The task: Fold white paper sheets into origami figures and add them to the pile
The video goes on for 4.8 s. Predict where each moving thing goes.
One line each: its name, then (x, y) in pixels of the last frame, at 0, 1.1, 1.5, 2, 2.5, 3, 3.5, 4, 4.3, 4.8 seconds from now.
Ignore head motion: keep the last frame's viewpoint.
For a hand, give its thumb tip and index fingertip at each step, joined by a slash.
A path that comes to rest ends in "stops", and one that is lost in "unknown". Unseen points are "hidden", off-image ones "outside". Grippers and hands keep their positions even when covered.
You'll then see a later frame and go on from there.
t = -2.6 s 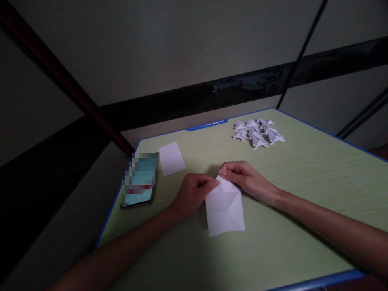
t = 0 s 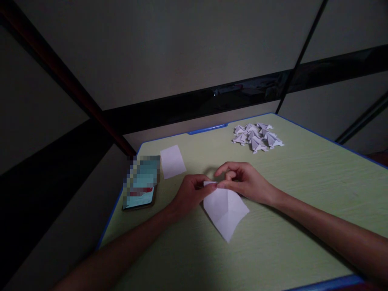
creased white origami paper: (226, 209) (221, 170) (223, 182) (214, 173) (220, 180) (222, 182) (223, 182) (221, 182) (221, 186) (223, 181)
left hand: (217, 185)/(211, 191) (212, 178)/(209, 186) (214, 181)/(212, 186) (208, 175)/(207, 176) (212, 178)/(213, 182) (213, 180)/(220, 178) (209, 180)/(219, 175) (215, 179)/(214, 181) (217, 183)/(215, 187) (218, 186)/(221, 182)
right hand: (218, 188)/(216, 178) (218, 185)/(221, 182) (220, 175)/(221, 179) (217, 186)/(215, 175) (215, 183)/(218, 192) (218, 174)/(220, 188) (220, 174)/(222, 187) (220, 177)/(220, 180) (216, 184)/(218, 185) (217, 179)/(223, 185)

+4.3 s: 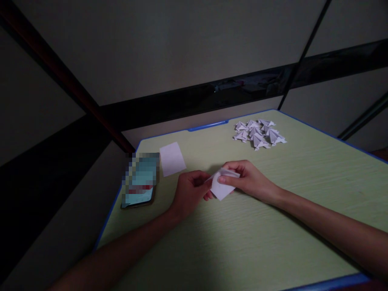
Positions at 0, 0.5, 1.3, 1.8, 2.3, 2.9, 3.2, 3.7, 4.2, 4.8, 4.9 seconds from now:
creased white origami paper: (222, 183) (224, 178) (225, 182) (227, 184) (227, 180) (222, 173) (221, 172) (221, 172) (221, 173) (226, 175) (226, 174)
left hand: (218, 180)/(216, 184) (220, 183)/(223, 179) (215, 180)/(220, 175) (216, 176)/(219, 189) (217, 178)/(217, 189) (213, 173)/(215, 183) (212, 171)/(214, 186) (209, 171)/(208, 173) (210, 173)/(208, 176) (213, 175)/(206, 173) (214, 177)/(206, 172)
right hand: (217, 181)/(219, 182) (218, 176)/(224, 182) (232, 175)/(219, 175) (233, 175)/(227, 183) (228, 177)/(221, 168) (217, 180)/(220, 173) (217, 179)/(218, 173) (219, 178)/(223, 173) (218, 180)/(223, 173) (219, 180)/(224, 164) (220, 179)/(224, 164)

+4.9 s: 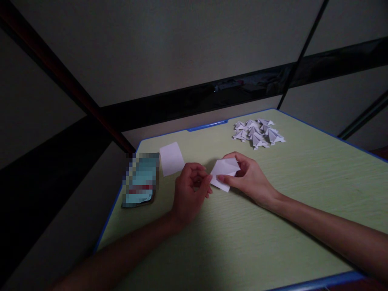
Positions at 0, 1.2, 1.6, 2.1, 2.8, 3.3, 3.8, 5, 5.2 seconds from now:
creased white origami paper: (225, 174) (228, 182) (225, 178) (229, 184) (220, 184) (219, 179) (218, 178) (213, 169) (216, 172)
left hand: (212, 177)/(204, 172) (218, 186)/(218, 180) (215, 177)/(213, 187) (219, 183)/(216, 193) (216, 178)/(215, 187) (213, 179)/(213, 189) (212, 178)/(212, 188) (205, 169)/(205, 178) (209, 172)/(210, 182)
right hand: (218, 179)/(223, 164) (222, 178)/(224, 180) (233, 160)/(224, 162) (225, 176)/(223, 175) (225, 180)/(221, 185) (218, 188)/(214, 177) (222, 185)/(213, 177) (225, 170)/(221, 152) (221, 170)/(221, 170)

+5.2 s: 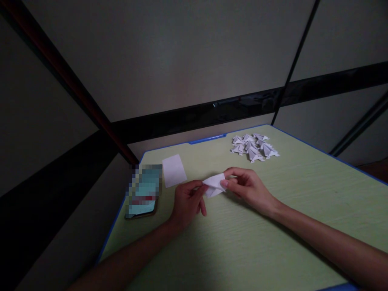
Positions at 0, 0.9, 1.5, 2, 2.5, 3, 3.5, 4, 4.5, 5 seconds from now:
creased white origami paper: (215, 184) (219, 188) (222, 194) (222, 196) (217, 201) (213, 202) (215, 196) (216, 195) (211, 191) (209, 193)
left hand: (208, 185)/(209, 194) (212, 190)/(216, 197) (214, 193)/(218, 203) (214, 193)/(216, 201) (215, 193)/(210, 204) (208, 185)/(201, 200) (213, 186)/(211, 200) (214, 188)/(210, 201) (210, 184)/(212, 193) (208, 183)/(209, 193)
right hand: (220, 183)/(220, 183) (222, 186)/(223, 189) (220, 193)/(223, 194) (223, 185)/(226, 197) (220, 191)/(223, 203) (215, 192)/(220, 203) (216, 188)/(220, 198) (215, 190)/(222, 195) (218, 194)/(216, 182) (222, 193)/(216, 188)

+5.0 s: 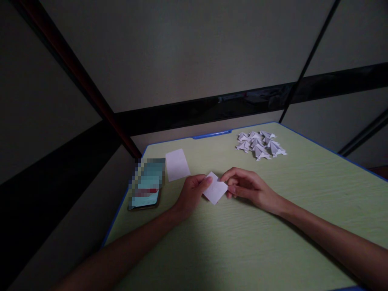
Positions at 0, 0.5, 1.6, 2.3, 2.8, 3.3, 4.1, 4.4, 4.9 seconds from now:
creased white origami paper: (215, 188) (217, 193) (224, 197) (225, 197) (223, 197) (221, 195) (220, 191) stops
left hand: (214, 178)/(214, 189) (216, 183)/(214, 195) (224, 195)/(222, 202) (227, 195)/(225, 201) (226, 194)/(224, 201) (224, 190)/(222, 199) (222, 189)/(217, 192) (222, 189)/(217, 192) (215, 180)/(211, 185)
right hand: (228, 189)/(222, 183) (224, 193)/(220, 194) (223, 189)/(224, 189) (223, 185)/(225, 188) (222, 184)/(225, 187) (219, 188)/(224, 187) (217, 196)/(224, 194) stops

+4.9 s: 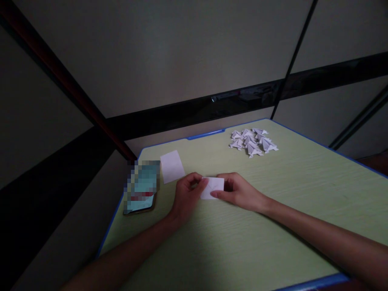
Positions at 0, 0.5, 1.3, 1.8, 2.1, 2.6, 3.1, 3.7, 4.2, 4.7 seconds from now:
creased white origami paper: (212, 188) (217, 180) (219, 183) (218, 183) (219, 183) (208, 181) stops
left hand: (208, 180)/(205, 185) (212, 185)/(209, 193) (214, 187)/(209, 195) (214, 188)/(208, 195) (215, 188)/(209, 195) (216, 191)/(213, 195) (216, 189)/(214, 197) (210, 181)/(214, 198) (214, 185)/(214, 196) (211, 182)/(212, 196)
right hand: (212, 195)/(216, 195) (215, 188)/(216, 186) (216, 186)/(220, 193) (215, 188)/(216, 187) (217, 180)/(217, 187) (217, 180)/(221, 172) (214, 187)/(216, 174) (216, 188)/(216, 173) (216, 186)/(221, 174) (215, 185)/(221, 172)

